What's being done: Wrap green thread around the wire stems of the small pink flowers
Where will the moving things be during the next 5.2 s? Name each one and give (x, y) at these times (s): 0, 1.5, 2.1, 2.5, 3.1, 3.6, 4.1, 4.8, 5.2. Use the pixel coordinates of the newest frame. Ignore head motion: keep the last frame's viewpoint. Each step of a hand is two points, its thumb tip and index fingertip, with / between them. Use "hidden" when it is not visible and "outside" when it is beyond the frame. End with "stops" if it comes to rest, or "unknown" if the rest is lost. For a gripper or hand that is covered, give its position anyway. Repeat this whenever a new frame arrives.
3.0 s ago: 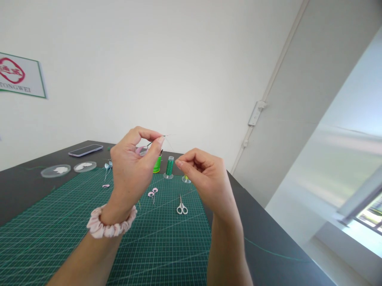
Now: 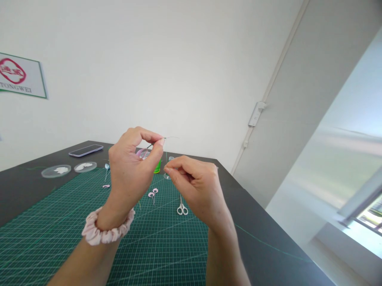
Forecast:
small pink flower on wire stem: (148, 147) (167, 171) (162, 173) (161, 170) (147, 148) (158, 151) (166, 160) (168, 176) (167, 175)
strand of green thread: (165, 162) (199, 154) (186, 160) (182, 158) (164, 165) (172, 164) (180, 162) (192, 161) (188, 162)
left hand: (176, 155)/(179, 156) (182, 165)/(181, 175) (182, 176)/(180, 186) (181, 168)/(182, 177) (158, 140)/(161, 145) (166, 143)/(169, 153) (172, 154)/(176, 162) (183, 175)/(183, 186) (189, 178)/(188, 189)
right hand: (168, 169)/(165, 178) (203, 152)/(200, 161) (188, 158)/(186, 165) (180, 161)/(179, 169) (166, 168)/(164, 178) (178, 167)/(172, 180) (185, 164)/(178, 171) (194, 161)/(192, 168) (189, 159)/(189, 166)

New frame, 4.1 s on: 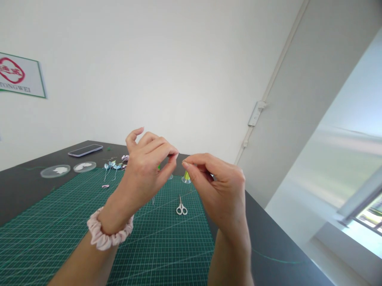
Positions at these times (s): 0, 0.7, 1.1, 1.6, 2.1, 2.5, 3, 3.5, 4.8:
small pink flower on wire stem: (167, 160) (169, 175) (169, 175) (159, 172) (154, 156) (152, 160) (143, 186) (118, 234) hidden
strand of green thread: (182, 161) (194, 160) (189, 161) (183, 162) (176, 163) (173, 171) (172, 195) (158, 233) hidden
left hand: (173, 154)/(177, 162) (185, 174)/(185, 186) (191, 178)/(189, 189) (182, 172)/(183, 179) (172, 153)/(175, 157) (170, 156)/(171, 159) (171, 186)/(165, 191) (156, 238)/(149, 240) unknown
right hand: (186, 163)/(180, 170) (196, 160)/(194, 167) (190, 159)/(191, 166) (182, 160)/(183, 167) (175, 164)/(178, 172) (172, 173)/(174, 180) (169, 205)/(169, 194) (145, 258)/(152, 220) unknown

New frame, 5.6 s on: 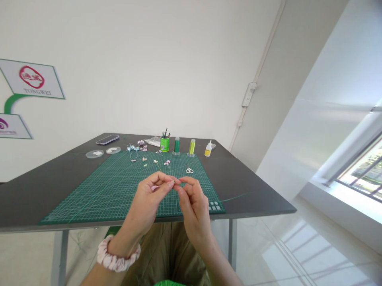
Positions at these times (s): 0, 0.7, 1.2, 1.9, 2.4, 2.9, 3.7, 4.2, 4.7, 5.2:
small pink flower on wire stem: (157, 188) (156, 184) (157, 182) (160, 175) (161, 169) (163, 159) (165, 155) (166, 152) (166, 147) (165, 147)
strand of green thread: (178, 185) (177, 182) (175, 180) (176, 174) (174, 169) (174, 160) (174, 152) (175, 149) (173, 146) (172, 147)
left hand: (177, 181)/(173, 184) (173, 179)/(171, 182) (172, 178)/(171, 181) (173, 171)/(172, 175) (174, 166)/(172, 170) (174, 156)/(173, 160) (173, 153)/(173, 156) (173, 151)/(174, 153) (172, 145)/(173, 147) (172, 146)/(172, 148)
right hand: (179, 189)/(177, 183) (177, 184)/(176, 182) (175, 181)/(173, 181) (176, 174)/(176, 178) (174, 170)/(175, 174) (175, 160)/(176, 165) (176, 152)/(174, 156) (174, 147)/(176, 151) stops

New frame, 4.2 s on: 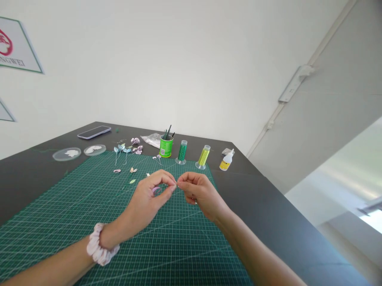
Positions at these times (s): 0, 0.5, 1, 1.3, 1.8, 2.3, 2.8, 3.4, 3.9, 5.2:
small pink flower on wire stem: (158, 188) (161, 170) (161, 168) (161, 168) (161, 177) (157, 197) (150, 213) (152, 211) (157, 222) (151, 210)
strand of green thread: (178, 184) (175, 170) (173, 169) (173, 170) (173, 176) (175, 188) (170, 208) (172, 213) (178, 210) (173, 216)
left hand: (174, 186)/(175, 191) (174, 167)/(174, 171) (173, 165)/(173, 168) (173, 164)/(173, 168) (173, 172)/(174, 175) (171, 194)/(172, 200) (165, 207)/(167, 214) (166, 206)/(166, 211) (171, 218)/(172, 224) (168, 208)/(167, 210)
right hand: (175, 182)/(179, 187) (173, 169)/(178, 176) (172, 167)/(175, 174) (172, 171)/(174, 176) (172, 177)/(172, 185) (175, 188)/(175, 195) (169, 207)/(173, 212) (174, 216)/(172, 226) (181, 209)/(179, 214) (169, 216)/(173, 228)

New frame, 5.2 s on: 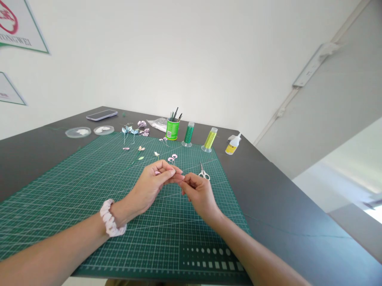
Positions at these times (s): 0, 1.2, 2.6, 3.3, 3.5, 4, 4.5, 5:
small pink flower on wire stem: (161, 173) (166, 176) (165, 179) (165, 183) (166, 183) (164, 183) (162, 178) (165, 182)
left hand: (178, 171)/(177, 173) (182, 175)/(181, 180) (182, 178)/(180, 183) (179, 181)/(182, 180) (180, 180)/(182, 184) (178, 179)/(178, 185) (179, 176)/(176, 182) (182, 182)/(178, 190)
right hand: (178, 181)/(182, 191) (178, 178)/(180, 178) (181, 179)/(185, 185) (183, 179)/(185, 186) (183, 180)/(185, 188) (179, 182)/(181, 188) (182, 177)/(184, 184) (182, 175)/(183, 181)

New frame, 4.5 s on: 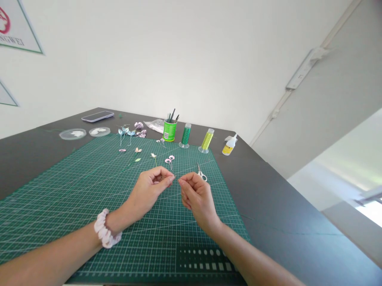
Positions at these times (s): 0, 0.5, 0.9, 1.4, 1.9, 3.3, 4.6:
small pink flower on wire stem: (159, 180) (161, 183) (161, 183) (159, 182) (168, 187) (162, 183) (165, 191)
left hand: (176, 177)/(173, 183) (179, 183)/(174, 191) (179, 183)/(174, 192) (170, 176)/(168, 186) (174, 182)/(175, 191) (170, 175)/(172, 182) (175, 183)/(179, 190)
right hand: (178, 179)/(181, 185) (178, 176)/(180, 182) (176, 178)/(179, 185) (173, 184)/(174, 195) (183, 181)/(178, 189) (174, 187)/(176, 197) (178, 180)/(181, 186)

